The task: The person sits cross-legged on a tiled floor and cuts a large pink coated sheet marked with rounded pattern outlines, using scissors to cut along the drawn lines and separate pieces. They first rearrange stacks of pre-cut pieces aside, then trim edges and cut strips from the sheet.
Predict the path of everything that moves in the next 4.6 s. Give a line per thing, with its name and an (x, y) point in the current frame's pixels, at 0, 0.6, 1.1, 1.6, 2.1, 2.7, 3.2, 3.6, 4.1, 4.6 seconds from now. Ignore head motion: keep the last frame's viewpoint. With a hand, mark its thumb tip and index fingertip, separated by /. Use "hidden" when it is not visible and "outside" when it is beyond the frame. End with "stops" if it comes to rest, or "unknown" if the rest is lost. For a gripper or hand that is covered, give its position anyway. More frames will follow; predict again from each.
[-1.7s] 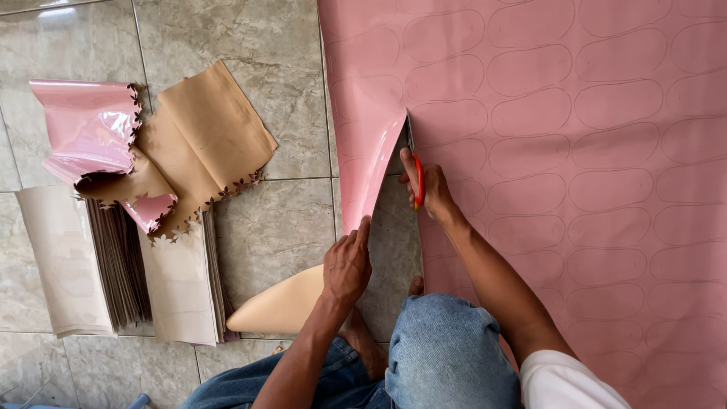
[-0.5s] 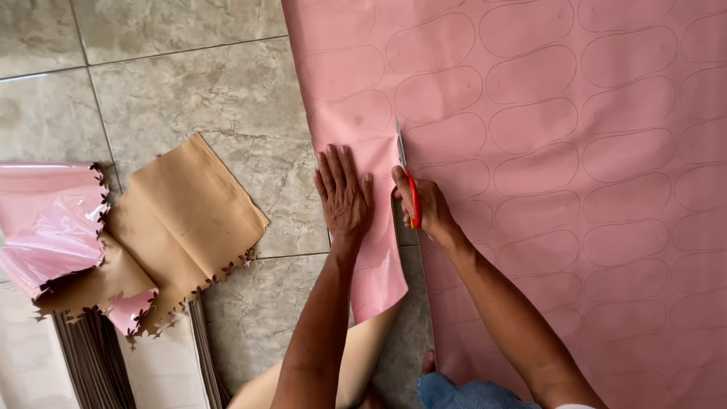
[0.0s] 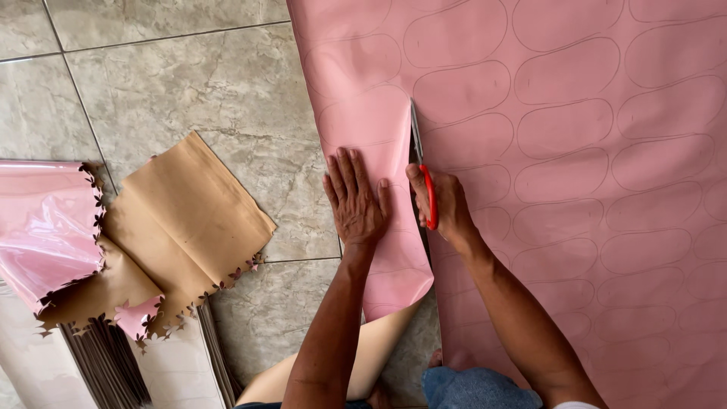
red and yellow handled scissors: (423, 168) (419, 129) (410, 82) (405, 63) (396, 12) outside outside (415, 43) (522, 298) (562, 198)
large pink sheet with traced outlines: (523, 182) (516, 176) (513, 160) (508, 152) (504, 139) (512, 111) (511, 89) (527, 116) (558, 199) (526, 195)
left hand: (382, 181)/(349, 152) (383, 182)/(351, 154) (384, 183)/(351, 155) (384, 185)/(351, 158) (385, 186)/(352, 158) (387, 187)/(355, 158) (389, 185)/(357, 158) (387, 184)/(356, 156) (364, 155)/(335, 117) (468, 275)/(476, 236)
right hand: (411, 159)/(421, 194) (408, 119)/(415, 160) (400, 78)/(411, 129) (392, 49)/(407, 102) (380, 1)/(399, 65) outside/(400, 16) outside (407, 68)/(434, 83) (511, 298)/(550, 283) (538, 217)/(553, 215)

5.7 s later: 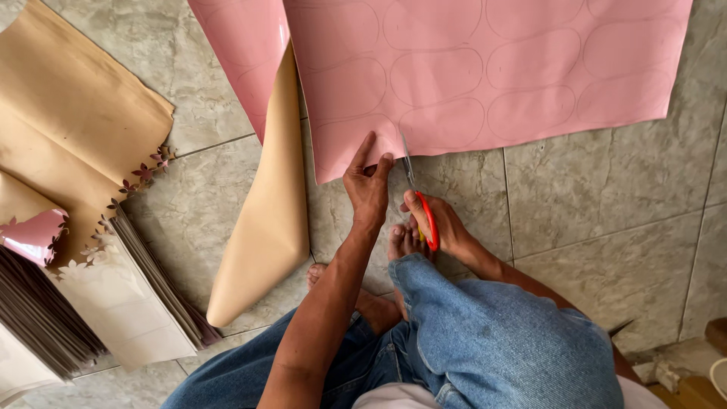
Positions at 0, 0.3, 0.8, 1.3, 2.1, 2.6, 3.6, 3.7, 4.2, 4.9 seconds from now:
red and yellow handled scissors: (417, 195) (415, 199) (447, 183) (421, 174) (418, 238) (414, 244) (402, 214) (400, 203) (397, 186) (393, 144)
large pink sheet with traced outlines: (466, 62) (462, 81) (473, 68) (472, 90) (481, 129) (476, 159) (477, 156) (476, 154) (480, 143) (481, 124)
left hand: (390, 156)/(373, 134) (391, 161)/(373, 139) (409, 156)/(394, 133) (382, 132)/(371, 101) (395, 195)/(385, 176) (391, 225)/(378, 203) (385, 246)/(371, 222) (384, 249)/(370, 224) (380, 258)/(366, 233) (380, 268)/(365, 242)
right hand: (412, 193)/(407, 214) (412, 196)/(408, 221) (442, 171)/(437, 211) (418, 160)/(403, 158) (413, 235)/(400, 249) (414, 247)/(401, 264) (399, 210)/(395, 238) (396, 202)/(392, 231) (390, 180)/(393, 213) (382, 140)/(401, 180)

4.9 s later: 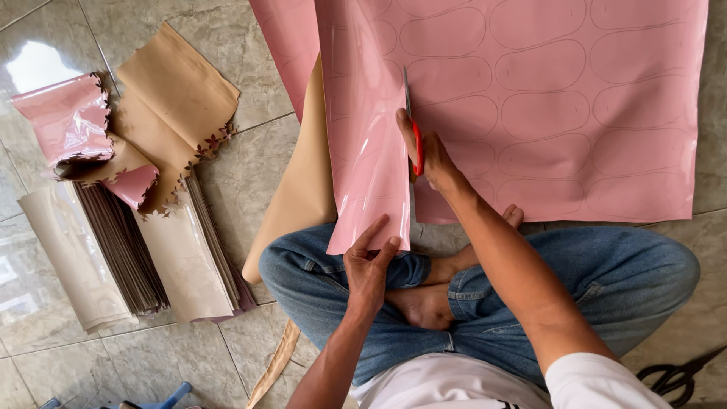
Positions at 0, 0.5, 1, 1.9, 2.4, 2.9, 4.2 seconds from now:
red and yellow handled scissors: (412, 123) (413, 100) (409, 78) (402, 13) (421, 88) (468, 172) (503, 188)
large pink sheet with traced outlines: (494, 97) (495, 93) (492, 73) (492, 42) (499, 41) (501, 21) (550, 67)
left hand: (399, 240)/(387, 218) (397, 247)/(387, 224) (393, 253)/(383, 230) (390, 267)/(380, 246) (377, 262)/(369, 241) (347, 224)/(335, 200) (436, 159)/(432, 121)
right hand: (401, 118)/(422, 158) (402, 90)/(417, 130) (396, 61)/(420, 103) (389, 3)/(411, 50) (414, 99)/(434, 92) (483, 177)/(487, 159) (504, 175)/(490, 213)

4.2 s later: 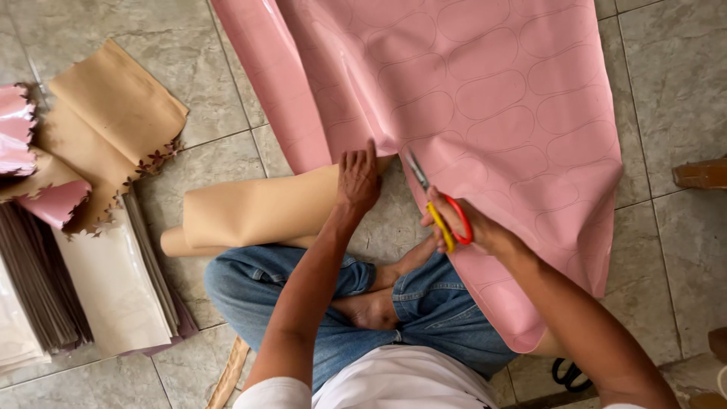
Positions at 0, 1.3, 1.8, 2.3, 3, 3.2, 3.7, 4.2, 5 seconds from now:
red and yellow handled scissors: (435, 200) (439, 183) (563, 240) (460, 192) (410, 228) (397, 257) (388, 252) (389, 256) (382, 237)
large pink sheet with traced outlines: (466, 102) (451, 92) (404, 82) (374, 78) (365, 96) (365, 96) (370, 125) (374, 149) (381, 159)
left hand: (379, 178)/(374, 144) (372, 128)/(356, 99) (356, 64)/(341, 23) (360, 85)/(342, 46) (335, 179)/(328, 159) (353, 219)/(341, 195) (365, 211)/(355, 196) (364, 218)/(355, 204) (365, 230)/(358, 215)
right hand: (434, 188)/(426, 224) (440, 176)/(439, 202) (543, 250)/(552, 243) (450, 202)/(464, 191) (412, 221)/(402, 246) (399, 239)/(380, 281) (389, 243)/(379, 271) (384, 252)/(383, 280) (379, 231)/(372, 262)

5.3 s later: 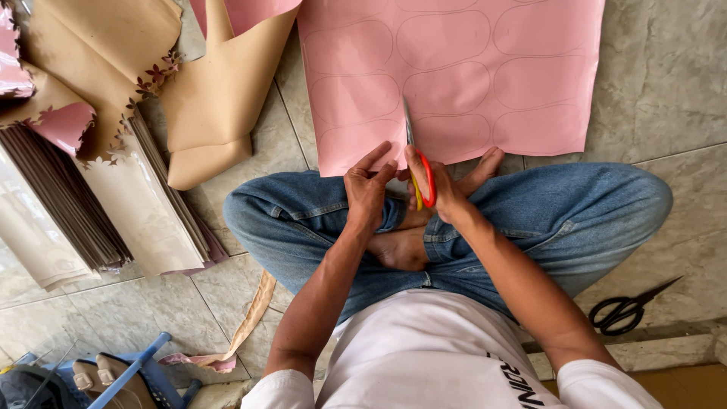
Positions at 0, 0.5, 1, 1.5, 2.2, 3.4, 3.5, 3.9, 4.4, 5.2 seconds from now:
red and yellow handled scissors: (415, 157) (411, 139) (416, 124) (413, 91) (413, 59) (412, 14) (426, 50) (621, 102) (632, 100) (556, 125)
large pink sheet with traced outlines: (426, 74) (429, 70) (434, 67) (439, 55) (443, 20) outside outside outside outside outside
left hand: (395, 162)/(388, 144) (393, 167)/(386, 147) (397, 176)/(392, 156) (393, 186)/(389, 164) (390, 195)/(385, 172) (384, 205)/(380, 182) (385, 201)/(377, 175) (379, 172)/(374, 146) (384, 176)/(389, 158) (475, 98)/(487, 38)
right hand: (412, 150)/(401, 184) (406, 132)/(407, 170) (410, 117)/(417, 157) (402, 87)/(410, 129) (406, 50)/(408, 92) (399, 23)/(418, 62) (411, 75)/(448, 89) (599, 119)/(606, 102) (620, 118)/(647, 75) (562, 121)/(533, 147)

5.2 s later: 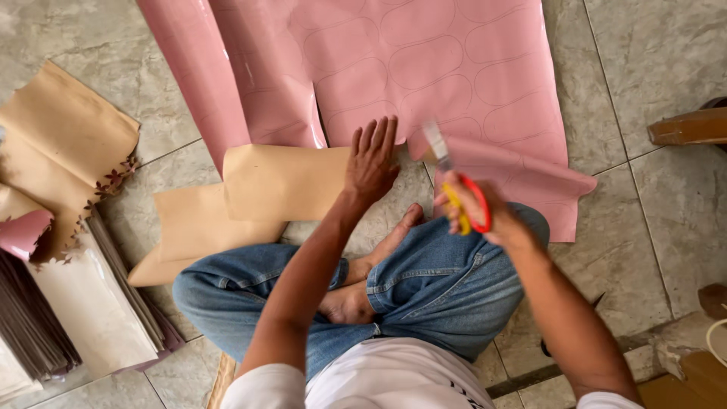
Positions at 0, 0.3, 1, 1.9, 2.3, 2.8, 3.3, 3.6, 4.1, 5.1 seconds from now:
red and yellow handled scissors: (452, 182) (421, 183) (411, 150) (399, 118) (393, 102) (387, 84) (445, 118) (510, 168) (513, 182) (385, 208)
large pink sheet with traced outlines: (392, 80) (396, 89) (409, 101) (410, 84) (410, 74) (409, 62) (394, 29) (384, 26) (341, 27) (337, 78)
left hand: (393, 167)/(388, 124) (388, 169)/(391, 164) (390, 175)/(393, 171) (375, 178)/(379, 166) (367, 182)/(370, 167) (362, 185)/(363, 170) (304, 120)/(283, 82) (419, 105)/(415, 65) (379, 88)/(366, 43) (363, 166)/(351, 150)
right hand: (453, 179)/(443, 201) (420, 165)/(410, 205) (402, 143)/(411, 183) (389, 107)/(396, 145) (382, 90)/(388, 129) (375, 72)/(387, 114) (438, 130)/(456, 130) (497, 178)/(516, 169) (497, 188)/(512, 182) (381, 199)/(375, 234)

